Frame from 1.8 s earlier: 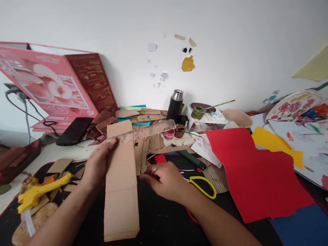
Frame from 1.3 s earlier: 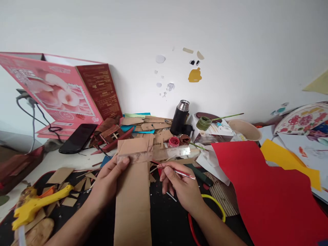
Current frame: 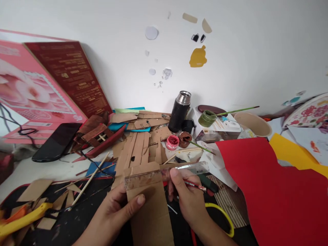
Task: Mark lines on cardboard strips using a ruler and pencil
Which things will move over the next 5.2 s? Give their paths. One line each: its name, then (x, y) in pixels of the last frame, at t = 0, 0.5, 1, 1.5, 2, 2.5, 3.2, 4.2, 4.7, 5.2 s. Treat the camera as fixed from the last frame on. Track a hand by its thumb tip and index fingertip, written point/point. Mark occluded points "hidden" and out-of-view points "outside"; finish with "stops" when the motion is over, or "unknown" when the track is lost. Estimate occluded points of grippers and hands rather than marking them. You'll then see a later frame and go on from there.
brown cardboard strip: (150, 213) outside outside outside outside outside outside outside outside outside
clear plastic ruler: (167, 175) (159, 183) (161, 188) (162, 190) (160, 190) (160, 191) (158, 192) (158, 193) (160, 190) (159, 189)
red pencil: (188, 183) (187, 192) (188, 201) (189, 202) (188, 202) (188, 204) (188, 207) (190, 208) (190, 202) (189, 203)
left hand: (143, 193)/(150, 182) (139, 202)/(147, 185) (138, 210)/(147, 186) (137, 209)/(146, 180) (133, 203)/(145, 179) (134, 207)/(147, 183) (132, 209)/(143, 195) (131, 211)/(145, 195) (135, 209)/(144, 193) (136, 203)/(146, 188)
right hand: (171, 167)/(169, 191) (166, 177)/(167, 201) (165, 182)/(168, 206) (167, 183)/(168, 208) (164, 186)/(166, 202) (166, 188)/(166, 201) (167, 192)/(165, 203) (169, 191)/(165, 199) (165, 187)/(165, 197) (165, 187)/(166, 202)

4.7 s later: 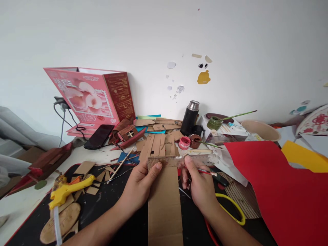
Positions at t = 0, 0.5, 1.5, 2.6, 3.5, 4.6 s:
brown cardboard strip: (165, 202) (165, 201) (165, 201) (159, 199) (141, 185) (159, 162)
clear plastic ruler: (178, 161) (178, 161) (179, 160) (177, 159) (179, 154) (180, 156)
red pencil: (201, 170) (200, 170) (198, 169) (198, 169) hidden (207, 173)
left hand: (165, 164)/(166, 168) (164, 163)/(167, 165) (166, 163)/(166, 165) (162, 159)/(159, 163) (124, 138)/(128, 142) (134, 144)/(134, 141)
right hand: (183, 155)/(182, 172) (183, 154)/(183, 175) (184, 154)/(181, 172) (192, 154)/(179, 167) (201, 146)/(194, 173) (201, 150)/(189, 167)

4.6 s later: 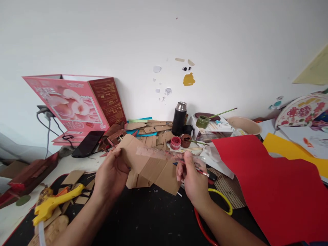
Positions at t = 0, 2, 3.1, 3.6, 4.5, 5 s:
brown cardboard strip: (150, 164) (140, 193) (159, 175) (161, 210) (157, 199) (158, 197)
clear plastic ruler: (167, 156) (153, 185) (161, 165) (159, 185) (156, 215) (158, 212)
red pencil: (192, 169) (170, 174) (183, 167) (165, 191) (181, 167) (181, 168)
left hand: (122, 148)/(123, 146) (134, 153)/(132, 153) (110, 144)/(92, 130) (140, 221)/(150, 187) (139, 222)/(147, 187) (143, 216)/(150, 187)
right hand: (185, 148)/(177, 165) (161, 164)/(155, 177) (164, 164)/(168, 175) (149, 197)/(161, 205) (167, 160)/(167, 172) (167, 161)/(165, 172)

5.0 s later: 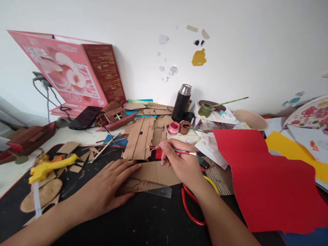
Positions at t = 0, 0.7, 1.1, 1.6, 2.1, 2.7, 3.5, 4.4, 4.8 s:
brown cardboard strip: (149, 175) (145, 174) (151, 186) (149, 186) (145, 185) (144, 186) (142, 184) (144, 185) (148, 183)
clear plastic ruler: (146, 187) (146, 183) (146, 194) (145, 182) (138, 177) (138, 177) (136, 177) (140, 178) (146, 177)
red pencil: (173, 150) (164, 157) (161, 157) (157, 154) (156, 155) (154, 157) (153, 158) (156, 157) (160, 154)
left hand: (132, 189)/(141, 165) (122, 188)/(132, 177) (119, 193)/(132, 184) (117, 190)/(132, 178) (112, 197)/(127, 187) (113, 200)/(127, 187) (104, 189)/(115, 181) (107, 199)/(115, 183) (117, 201)/(128, 178)
right hand: (160, 141)/(156, 153) (148, 151)/(149, 161) (148, 149)/(147, 163) (148, 143)/(147, 160) (149, 144)/(148, 161) (145, 147)/(145, 164) (142, 150)/(142, 163) (146, 147)/(146, 160) (150, 144)/(149, 156)

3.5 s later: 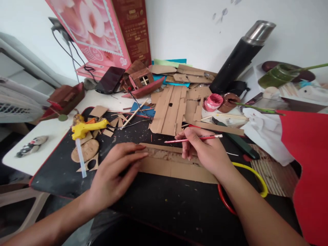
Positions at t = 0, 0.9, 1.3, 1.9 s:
brown cardboard strip: (175, 163) (175, 163) (179, 161) (167, 177)
clear plastic ruler: (170, 156) (174, 157) (177, 155) (170, 166)
red pencil: (194, 139) (199, 138) (204, 135) (220, 128)
left hand: (136, 159)/(147, 154) (139, 167)/(146, 155) (148, 171)/(158, 152) (130, 161)/(155, 159)
right hand: (183, 126)/(177, 141) (189, 123)/(181, 138) (195, 120)/(185, 134) (223, 108)/(199, 125)

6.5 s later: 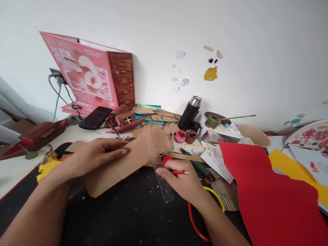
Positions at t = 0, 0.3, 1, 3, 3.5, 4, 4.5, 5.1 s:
brown cardboard strip: (127, 161) (125, 174) (129, 160) (126, 180) (148, 142) (144, 141) (147, 143) (145, 148)
clear plastic ruler: (158, 166) (151, 176) (146, 167) (143, 180) (156, 150) (157, 147) (154, 150) (150, 152)
red pencil: (177, 172) (166, 181) (170, 174) (187, 153) (199, 152) (200, 153) (197, 153) (196, 154)
left hand: (130, 152)/(132, 149) (128, 162)/(131, 155) (130, 148)/(124, 157) unknown
right hand: (155, 167)/(166, 181) (146, 179)/(164, 190) (152, 169)/(158, 181) (172, 149)/(172, 158) (187, 139)/(185, 150) (187, 139)/(189, 157) (184, 141)/(183, 156) (182, 142)/(176, 151)

